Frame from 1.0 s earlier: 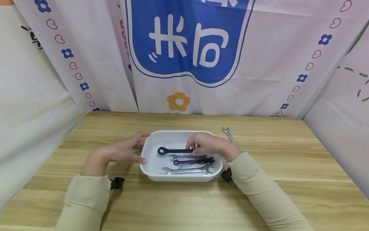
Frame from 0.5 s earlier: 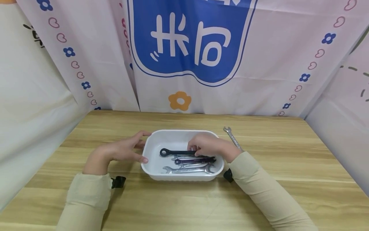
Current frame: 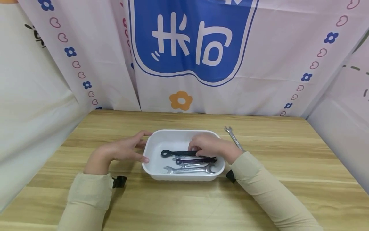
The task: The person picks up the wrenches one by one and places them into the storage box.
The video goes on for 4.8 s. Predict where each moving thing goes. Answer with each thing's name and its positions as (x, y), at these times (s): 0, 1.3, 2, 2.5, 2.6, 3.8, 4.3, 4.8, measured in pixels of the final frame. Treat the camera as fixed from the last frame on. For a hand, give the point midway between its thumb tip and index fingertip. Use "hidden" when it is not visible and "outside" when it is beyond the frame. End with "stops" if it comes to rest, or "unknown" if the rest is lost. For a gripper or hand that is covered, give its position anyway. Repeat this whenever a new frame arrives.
silver open-end wrench: (235, 139) (235, 139) (236, 141) (237, 140) (239, 142) (243, 145) stops
right hand: (188, 153) (227, 136) (231, 144) (237, 147) (240, 148) (248, 151) stops

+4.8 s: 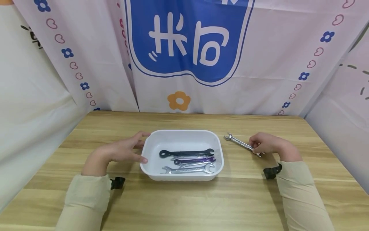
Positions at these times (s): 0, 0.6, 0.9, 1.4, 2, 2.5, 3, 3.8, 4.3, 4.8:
silver open-end wrench: (243, 144) (244, 144) (243, 142) (240, 135) (235, 130) (221, 134) (204, 136) (187, 142) (185, 146) (185, 149)
right hand: (247, 152) (247, 150) (247, 148) (244, 141) (238, 137) (227, 140) (211, 140) (191, 143) (190, 146) (190, 150)

